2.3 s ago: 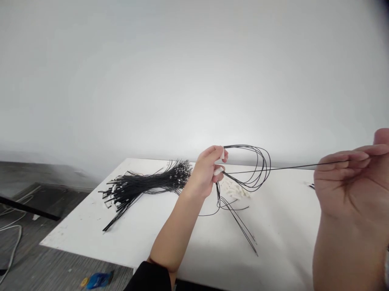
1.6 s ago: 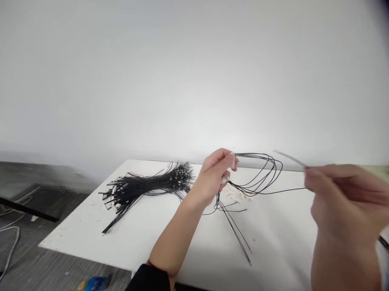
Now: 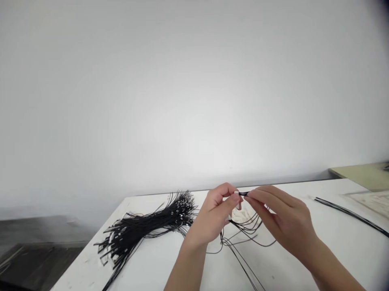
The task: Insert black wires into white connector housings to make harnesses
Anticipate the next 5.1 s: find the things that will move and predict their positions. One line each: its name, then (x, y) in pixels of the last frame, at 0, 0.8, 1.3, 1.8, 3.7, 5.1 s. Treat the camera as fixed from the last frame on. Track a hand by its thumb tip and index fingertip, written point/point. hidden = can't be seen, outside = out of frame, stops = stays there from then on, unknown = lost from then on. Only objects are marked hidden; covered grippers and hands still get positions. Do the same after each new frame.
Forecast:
black wire harness with white connectors: (243, 218) (217, 185) (236, 204) (240, 203) (234, 207) (235, 212)
left hand: (241, 192)/(238, 205) (192, 176)/(196, 182) (216, 179)/(220, 190) (217, 178)/(220, 189) (216, 183)/(222, 191) (222, 186)/(227, 199)
right hand: (254, 201)/(250, 202) (236, 237)/(229, 219) (228, 227)/(244, 241) (228, 231)/(225, 235) unknown

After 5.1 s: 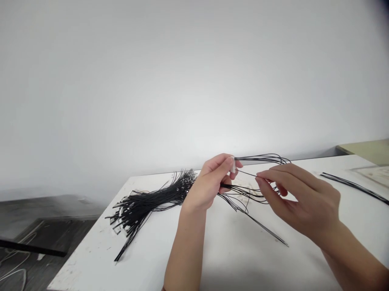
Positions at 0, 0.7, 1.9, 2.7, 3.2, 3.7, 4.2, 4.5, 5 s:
black wire harness with white connectors: (250, 183) (249, 184) (245, 166) (247, 167) (243, 167) (250, 177) (253, 181) stops
left hand: (235, 157)/(240, 170) (243, 159)/(246, 173) (220, 147)/(226, 154) (221, 147)/(227, 156) (216, 145)/(223, 153) (230, 152)/(236, 163) (237, 157)/(244, 166) (237, 157)/(244, 166) (239, 159)/(246, 164)
right hand: (262, 179)/(262, 179) (257, 178)/(257, 180) (242, 195)/(237, 196) (269, 179)/(264, 190) unknown

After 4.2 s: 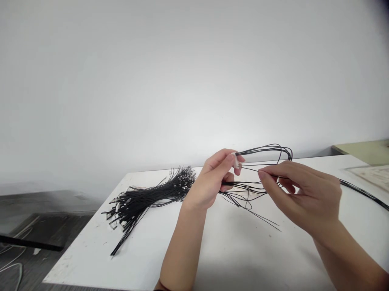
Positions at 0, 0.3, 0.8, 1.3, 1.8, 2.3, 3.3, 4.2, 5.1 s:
black wire harness with white connectors: (252, 178) (252, 178) (251, 179) (250, 179) (251, 181) (250, 183) (246, 167) (246, 166) (248, 170)
left hand: (236, 154)/(242, 163) (236, 154)/(242, 163) (238, 156)/(245, 161) (238, 156)/(246, 162) (242, 157)/(246, 166) (243, 156)/(249, 169) (216, 143)/(224, 152) (221, 144)/(229, 153) (227, 147)/(233, 157)
right hand: (264, 173)/(264, 178) (266, 173)/(268, 179) (264, 175)/(265, 182) (263, 172)/(261, 176) (262, 173)/(262, 182) (258, 174)/(255, 175) (259, 205)/(264, 207) (243, 188)/(243, 193) outside/(351, 121)

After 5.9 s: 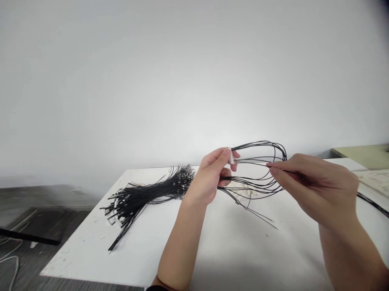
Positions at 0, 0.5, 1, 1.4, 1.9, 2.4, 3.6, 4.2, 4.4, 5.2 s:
black wire harness with white connectors: (251, 174) (252, 176) (251, 179) (248, 184) (247, 185) (247, 185) (244, 166) (249, 167) (249, 166) (248, 174)
left hand: (231, 148)/(234, 165) (232, 148)/(239, 161) (236, 150)/(242, 164) (242, 155)/(248, 168) (243, 156)/(248, 169) (241, 156)/(246, 169) (222, 143)/(226, 150) (225, 145)/(229, 152) (225, 145)/(229, 152) (229, 148)/(236, 158)
right hand: (273, 173)/(273, 173) (274, 173)/(272, 176) (267, 175)/(265, 172) (255, 174)/(252, 175) (255, 174)/(251, 176) (254, 172)/(249, 173) (237, 188)/(231, 187) (266, 173)/(262, 190) (310, 152)/(288, 163) (302, 161)/(302, 150)

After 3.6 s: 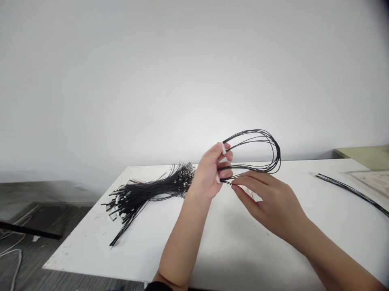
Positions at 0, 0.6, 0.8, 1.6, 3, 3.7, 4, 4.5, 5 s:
black wire harness with white connectors: (248, 164) (253, 165) (253, 165) (252, 172) (254, 175) (260, 176) (263, 177) (262, 179) (238, 149)
left hand: (225, 141)/(230, 148) (229, 142)/(233, 150) (229, 142)/(233, 150) (233, 146)/(240, 156) (241, 149)/(247, 156) (249, 150)/(256, 155) (250, 149)/(257, 157) (252, 150)/(258, 159) (203, 136)/(206, 140)
right hand: (240, 187)/(234, 185) (271, 172)/(266, 189) (317, 150)/(295, 161) (308, 159)/(309, 148) (267, 168)/(266, 174) (268, 165)/(265, 174) (265, 168)/(261, 171) (265, 168)/(263, 170) (276, 190)/(277, 194)

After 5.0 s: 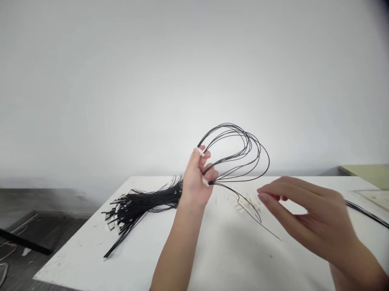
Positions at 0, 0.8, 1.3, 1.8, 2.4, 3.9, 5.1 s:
black wire harness with white connectors: (232, 158) (249, 162) (237, 165) (246, 177) (257, 194) (259, 199) (259, 205)
left hand: (201, 146)/(204, 150) (204, 149)/(211, 151) (201, 145)/(210, 148) (216, 150)/(227, 156) (233, 156)/(244, 166) (239, 159)/(246, 172) (246, 161)/(254, 173)
right hand: (264, 195)/(264, 198) (249, 195)/(248, 197) unknown

